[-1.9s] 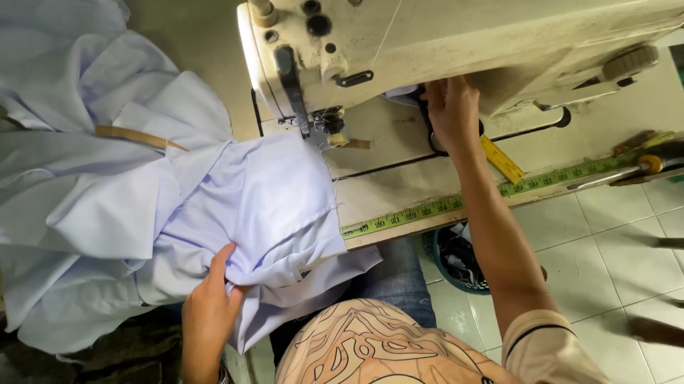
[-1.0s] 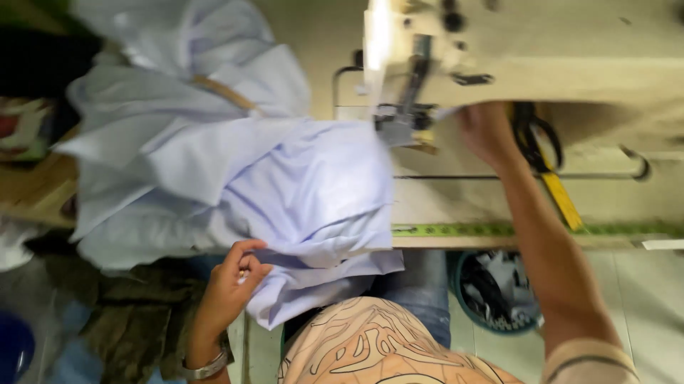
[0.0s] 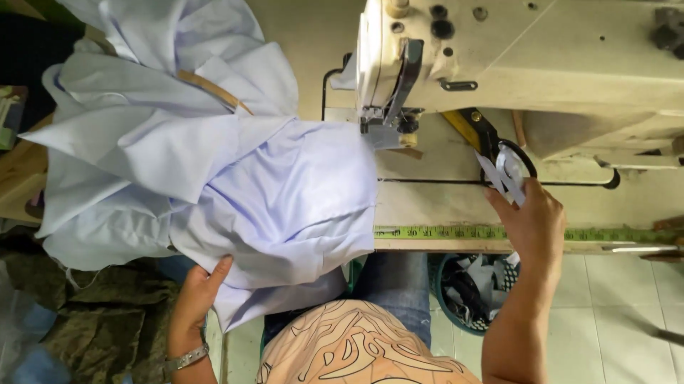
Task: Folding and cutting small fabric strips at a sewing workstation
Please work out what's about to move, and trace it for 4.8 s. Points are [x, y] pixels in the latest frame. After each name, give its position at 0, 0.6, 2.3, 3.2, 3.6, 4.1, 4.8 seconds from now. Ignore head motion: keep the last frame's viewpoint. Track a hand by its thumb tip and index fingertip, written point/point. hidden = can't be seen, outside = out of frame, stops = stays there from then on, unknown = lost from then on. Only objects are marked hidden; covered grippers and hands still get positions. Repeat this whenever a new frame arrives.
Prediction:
light lavender garment: [214, 165] [209, 171] [273, 79] [279, 87] stops
narrow lavender fabric strip: [504, 176] [565, 185] [418, 265] [275, 262] [262, 246] [238, 257] [107, 258]
left hand: [230, 257]/[236, 256] [212, 260]/[213, 285] [252, 5]/outside [275, 276]/[260, 225] [240, 282]/[258, 285] [244, 284]/[252, 290] [59, 269]/[65, 250]
right hand: [488, 192]/[516, 193] [537, 183]/[533, 175] [421, 264]/[415, 250] [284, 231]/[276, 238] [286, 231]/[259, 227] [207, 224]/[197, 239] [140, 256]/[146, 258]

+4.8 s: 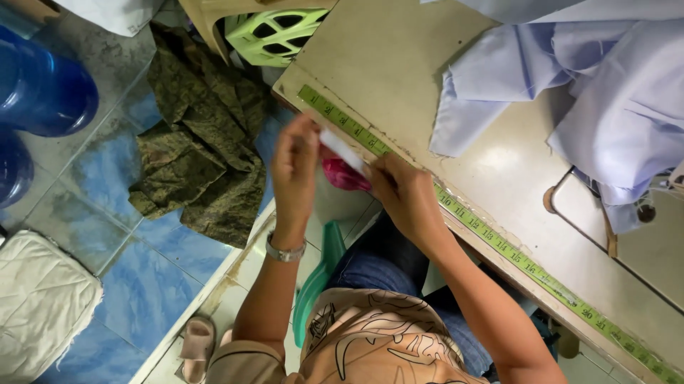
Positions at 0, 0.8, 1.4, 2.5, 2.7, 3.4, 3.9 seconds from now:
narrow lavender fabric strip: [347, 155] [320, 122] [336, 134] [363, 148] [423, 189] [631, 290] [639, 289]
left hand: [313, 139]/[312, 120] [318, 133]/[314, 109] [307, 135]/[316, 111] [368, 177]/[368, 156] [424, 203]/[425, 180] [658, 261]/[631, 254] [650, 265]/[626, 258]
right hand: [368, 170]/[368, 175] [333, 125]/[340, 133] [360, 154]/[363, 150] [381, 165]/[374, 163] [428, 211]/[415, 195] [616, 316]/[654, 295] [638, 312]/[649, 298]

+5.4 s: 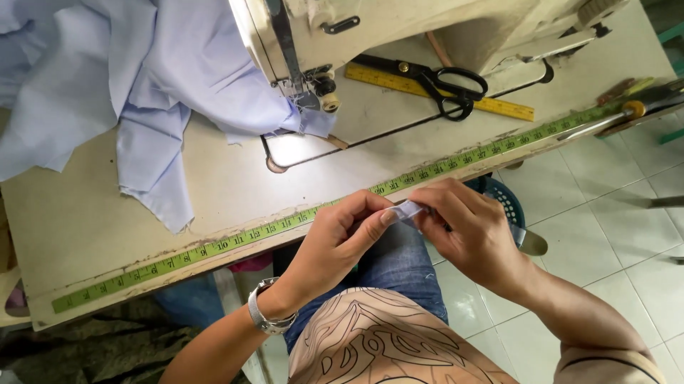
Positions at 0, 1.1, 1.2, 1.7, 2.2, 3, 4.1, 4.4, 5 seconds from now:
narrow lavender fabric strip: [406, 211] [353, 226] [366, 217] [378, 185] [266, 121] [310, 191] [300, 206] [299, 211] [295, 202]
left hand: [391, 217]/[401, 217] [363, 236]/[365, 201] [365, 227]/[379, 219] [376, 204]/[392, 193] [222, 127]/[236, 107] [293, 192]/[316, 167] [288, 205]/[277, 182] [288, 207]/[297, 189] [287, 206]/[295, 181]
right hand: [413, 205]/[407, 197] [380, 233]/[374, 224] [385, 219]/[380, 213] [393, 185]/[379, 169] [395, 128]/[401, 115] [348, 222]/[347, 218] [338, 239]/[337, 237] [337, 241]/[337, 239] [335, 252]/[333, 249]

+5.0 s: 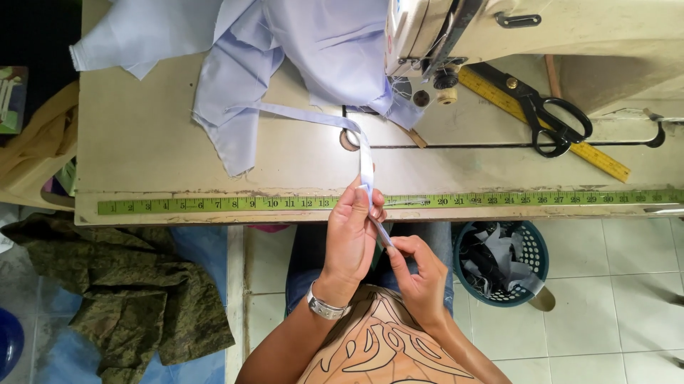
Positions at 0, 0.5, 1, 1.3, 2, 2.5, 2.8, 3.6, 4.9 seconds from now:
narrow lavender fabric strip: [368, 187] [373, 196] [383, 201] [386, 204] [388, 219] [409, 230] [417, 224] [394, 153] [351, 215]
left hand: [362, 189]/[372, 166] [372, 213]/[367, 204] [377, 223]/[372, 215] [384, 224]/[387, 218] [398, 231]/[385, 208] [420, 254]/[424, 216] [425, 233]/[430, 224] [319, 185]/[335, 176] [337, 214]/[340, 199]
right hand: [391, 250]/[389, 245] [392, 208]/[383, 197] [391, 208]/[394, 204] [391, 214]/[394, 207] [396, 246]/[397, 223] [415, 254]/[414, 245] [432, 229]/[430, 222] [437, 169]/[435, 163] [377, 246]/[376, 242]

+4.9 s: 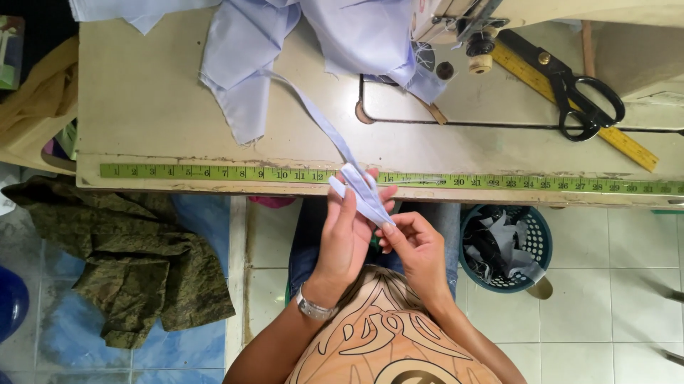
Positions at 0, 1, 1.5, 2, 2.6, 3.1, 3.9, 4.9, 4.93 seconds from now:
narrow lavender fabric strip: [361, 192] [346, 206] [350, 206] [350, 194] [343, 186] [346, 185] [339, 192] [343, 194] [345, 196]
left hand: [347, 189]/[350, 174] [331, 198]/[349, 182] [326, 189]/[351, 165] [332, 186]/[346, 158] [345, 189]/[362, 167] [354, 190]/[368, 167] [343, 212]/[358, 189] [343, 210]/[347, 181] [341, 210]/[348, 187]
right hand: [386, 225]/[385, 221] [373, 238]/[372, 236] [378, 238]/[375, 234] [381, 230]/[386, 220] [373, 230]/[382, 216] [374, 224]/[382, 210] [349, 193]/[342, 191] [354, 190]/[345, 184] [353, 189]/[346, 183]

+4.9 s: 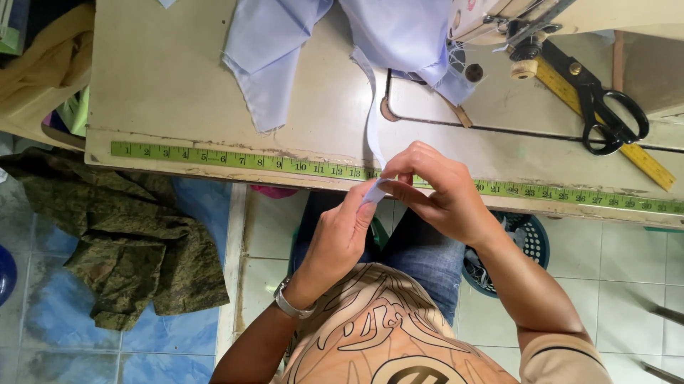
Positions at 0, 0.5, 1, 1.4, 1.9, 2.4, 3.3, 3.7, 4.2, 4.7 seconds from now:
narrow lavender fabric strip: [374, 190] [383, 202] [386, 193] [385, 188] [388, 184] [388, 185] [352, 162] stops
left hand: [369, 204]/[376, 180] [367, 208]/[388, 215] [370, 200]/[376, 220] [385, 203]/[384, 187] [374, 194]/[388, 189] [375, 210]/[384, 198] [345, 163]/[364, 161] [353, 168]/[372, 164] [344, 155]/[363, 154] [358, 158]/[372, 168]
right hand: [385, 184]/[379, 177] [386, 207]/[362, 191] [389, 208]/[378, 170] [389, 184]/[393, 185] [396, 183]/[396, 186] [392, 192]/[392, 197] [379, 211]/[381, 208] [382, 209]/[382, 211] [386, 208]/[385, 212] [386, 216]/[383, 218]

